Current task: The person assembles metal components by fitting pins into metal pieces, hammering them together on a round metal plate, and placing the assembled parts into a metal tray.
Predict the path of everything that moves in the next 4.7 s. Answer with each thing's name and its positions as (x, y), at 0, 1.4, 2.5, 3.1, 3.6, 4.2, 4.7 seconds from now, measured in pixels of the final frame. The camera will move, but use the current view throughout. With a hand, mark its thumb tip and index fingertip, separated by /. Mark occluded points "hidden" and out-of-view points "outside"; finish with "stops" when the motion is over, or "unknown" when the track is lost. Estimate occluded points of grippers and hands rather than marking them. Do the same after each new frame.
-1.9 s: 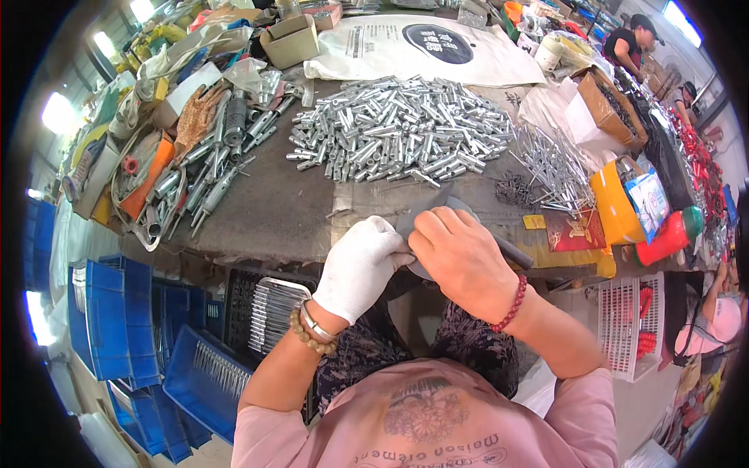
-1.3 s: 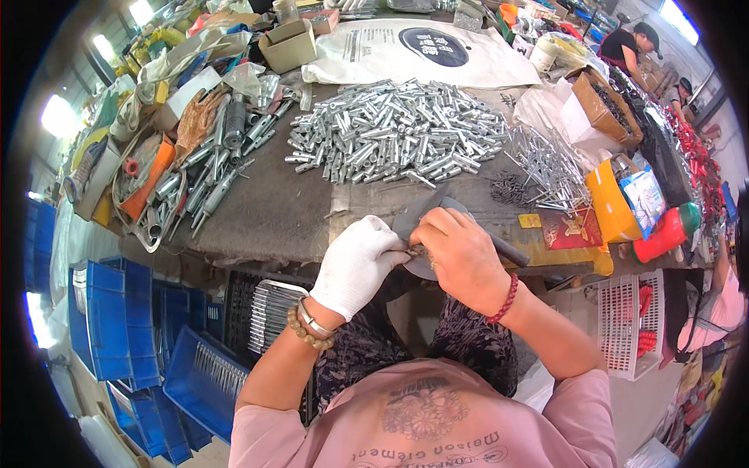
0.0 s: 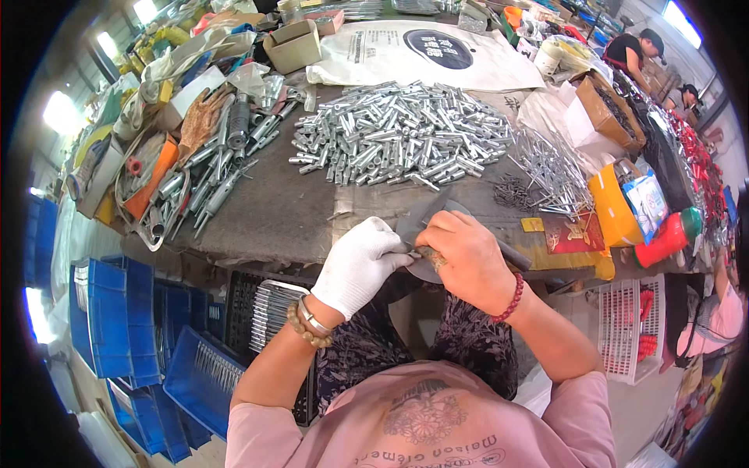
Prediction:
dark-handled hammer: (463, 216) (463, 216) (463, 216) (461, 243) (447, 253) (469, 212) (469, 212)
left hand: (406, 265)/(399, 255) (400, 258)/(401, 245) (408, 264)/(403, 254) (406, 263)/(406, 253) (405, 263)/(405, 255) (394, 257)/(409, 243) (383, 247)/(406, 234)
right hand: (437, 254)/(427, 248) (462, 252)/(452, 238) (439, 261)/(428, 249) (492, 278)/(472, 239) (484, 287)/(461, 252) (458, 264)/(457, 252) (435, 254)/(436, 245)

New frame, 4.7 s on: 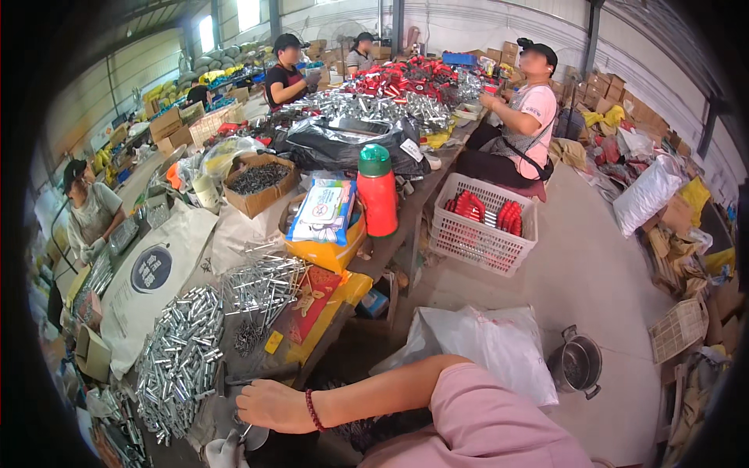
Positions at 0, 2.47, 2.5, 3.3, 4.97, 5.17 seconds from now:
left hand: (238, 446)/(232, 430) (236, 447)/(230, 438) (236, 448)/(230, 439) (237, 449)/(230, 437) (237, 454)/(231, 446) (237, 449)/(230, 439)
right hand: (259, 421)/(253, 416) (243, 430)/(248, 429) stops

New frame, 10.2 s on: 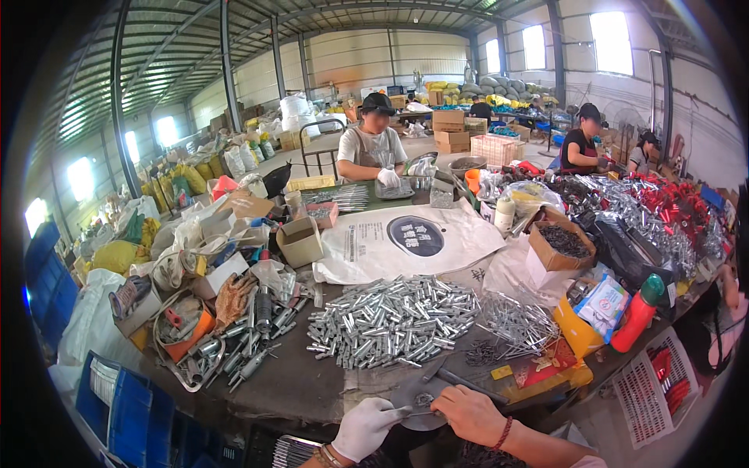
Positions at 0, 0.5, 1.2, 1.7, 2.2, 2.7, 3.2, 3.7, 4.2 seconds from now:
dark-handled hammer: (456, 380) (456, 380) (456, 380) (454, 378) (457, 380) (457, 391) (431, 413) (449, 380) (449, 380)
silver socket with thin rod: (417, 413) (425, 420) (420, 413) (421, 413) (418, 412) (419, 408) (409, 416) (422, 422) (415, 429)
left hand: (399, 421)/(409, 410) (407, 424)/(420, 415) (396, 422)/(412, 411) (396, 423)/(413, 411) (399, 423)/(412, 412) (403, 417)/(404, 411) (403, 424)/(403, 416) (405, 423)/(407, 413) (411, 432)/(394, 409)
right hand: (446, 414)/(435, 411) (449, 428)/(445, 419) (448, 414)/(440, 411) (469, 402)/(458, 390) (479, 400)/(468, 380) (481, 415)/(472, 391) (475, 430)/(445, 411) (451, 436)/(448, 427) (435, 467)/(424, 452)

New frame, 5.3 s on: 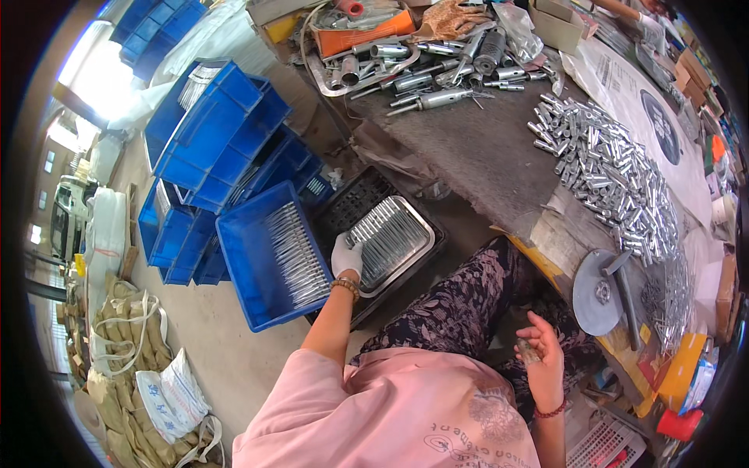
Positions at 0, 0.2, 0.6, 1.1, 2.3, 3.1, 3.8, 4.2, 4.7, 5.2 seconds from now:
left hand: (359, 244)/(345, 234) (355, 236)/(340, 227) (557, 206)/(561, 181) (596, 204)/(611, 178) (557, 207)/(570, 192) (554, 208)/(564, 194) (568, 211)/(577, 190) (567, 201)/(576, 173) (559, 184)/(558, 152) (572, 199)/(570, 155)
right hand: (524, 349)/(529, 315) (517, 348)/(522, 317) (504, 344)/(512, 319) (506, 337)/(507, 316) (497, 331)/(503, 315) (489, 331)/(494, 315) (596, 381)/(600, 369) (581, 388)/(596, 377) (518, 390)/(514, 383) (579, 421)/(588, 412)

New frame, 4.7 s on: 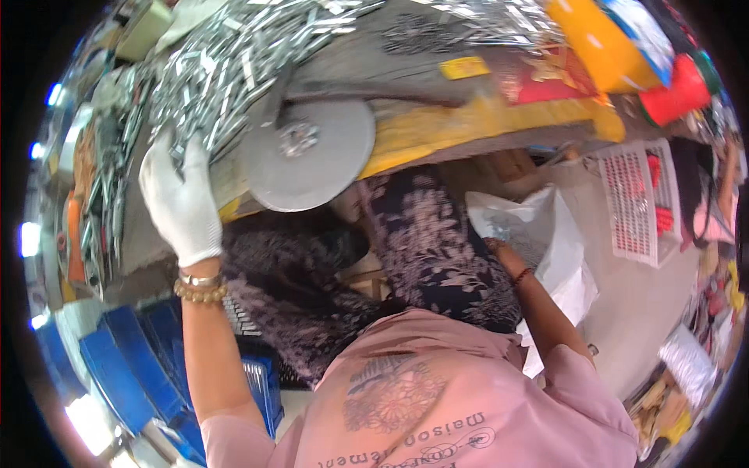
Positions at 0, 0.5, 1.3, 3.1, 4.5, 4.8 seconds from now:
thin silver metal rod: hidden hidden hidden hidden (521, 47) (550, 48)
left hand: (194, 140)/(170, 128) (207, 133)/(165, 122) (183, 160)/(155, 130) (306, 229)/(314, 202) (227, 144)/(213, 137) (225, 144)/(213, 138)
right hand: (487, 244)/(478, 241) (567, 211)/(565, 192) (445, 232)/(440, 218) (351, 206)/(320, 207) (521, 79)/(533, 58) (508, 69)/(531, 52)

